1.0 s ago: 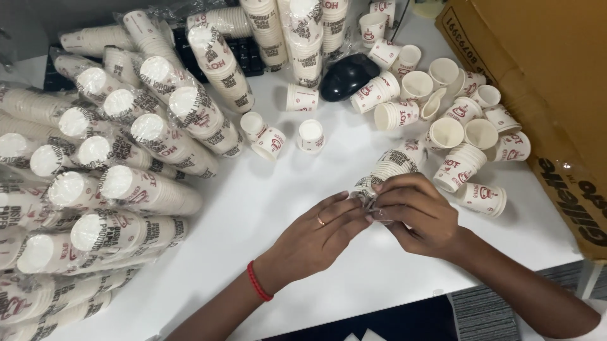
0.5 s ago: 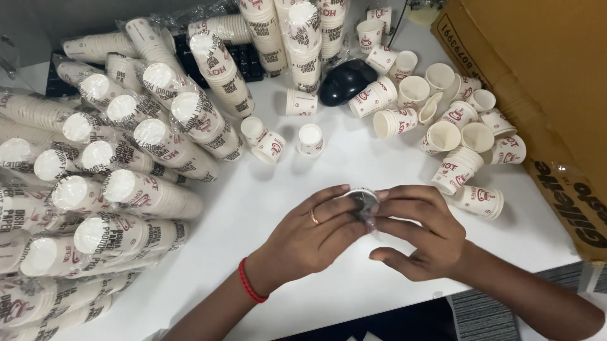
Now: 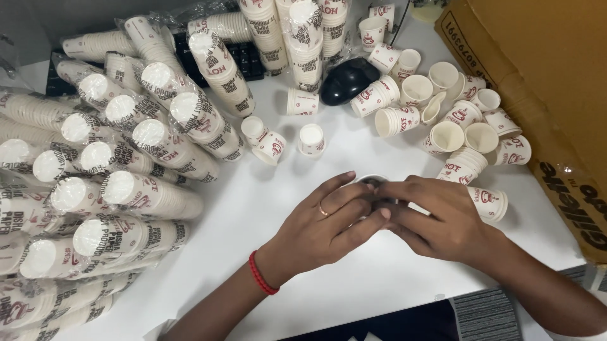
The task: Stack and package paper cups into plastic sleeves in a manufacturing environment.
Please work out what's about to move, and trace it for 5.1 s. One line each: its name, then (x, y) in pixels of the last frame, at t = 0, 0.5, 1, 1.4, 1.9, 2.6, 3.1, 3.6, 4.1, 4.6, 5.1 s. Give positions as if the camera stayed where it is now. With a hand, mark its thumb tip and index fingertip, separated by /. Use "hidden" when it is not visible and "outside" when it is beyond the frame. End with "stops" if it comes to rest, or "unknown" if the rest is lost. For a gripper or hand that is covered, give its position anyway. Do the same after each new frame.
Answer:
plastic-sleeved stack of paper cups: (373, 192) (371, 195) (220, 198) (191, 172) (199, 178) stops
short upside-down paper cup stack: (311, 139) (311, 139) (311, 139) (311, 139) (323, 163) (338, 195) (338, 198) stops
short stack of red-printed paper cups: (396, 120) (396, 120) (396, 120) (396, 120) (396, 120) (367, 150) (354, 190) (349, 192) (341, 196) stops
taller stack of red-printed paper cups: (462, 168) (462, 168) (462, 168) (462, 168) (462, 168) (462, 168) (462, 168) (462, 168) (455, 172) (423, 147) (397, 167)
open white paper cup: (445, 137) (445, 137) (445, 137) (445, 137) (445, 137) (445, 137) (445, 137) (445, 137) (445, 137) (416, 116) (406, 114)
left hand: (376, 226)/(387, 214) (354, 242)/(376, 249) (253, 217)/(239, 192) (237, 188)/(215, 166) (324, 162)/(324, 130) (348, 208)/(340, 175) (346, 212)/(328, 167) (355, 220)/(333, 162) (355, 213)/(339, 168) stops
right hand: (380, 220)/(388, 211) (404, 183)/(400, 185) (337, 254)/(319, 212) (329, 251)/(317, 223) (331, 204)/(328, 198) (368, 169)/(356, 140) (356, 214)/(341, 183) (347, 224)/(339, 176) (450, 198)/(450, 168) (436, 161)/(418, 137) (406, 174)/(391, 151)

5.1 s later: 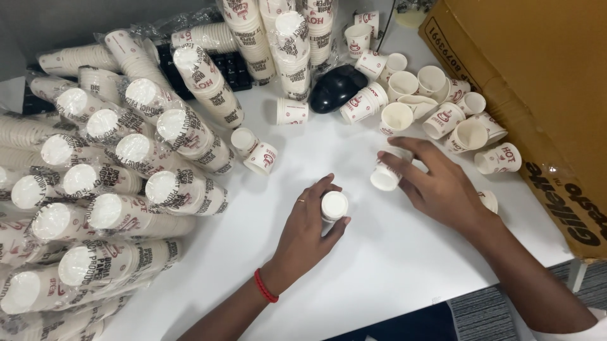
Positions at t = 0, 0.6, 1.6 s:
taller stack of red-printed paper cups: (389, 172) (334, 205) (337, 209)
short stack of red-printed paper cups: (487, 201) (487, 201) (351, 206)
left hand: (347, 220)/(331, 177) (345, 226)/(320, 172) (348, 229)/(323, 173)
right hand: (397, 178)/(381, 156) (337, 231)/(329, 195) (347, 234)/(364, 202)

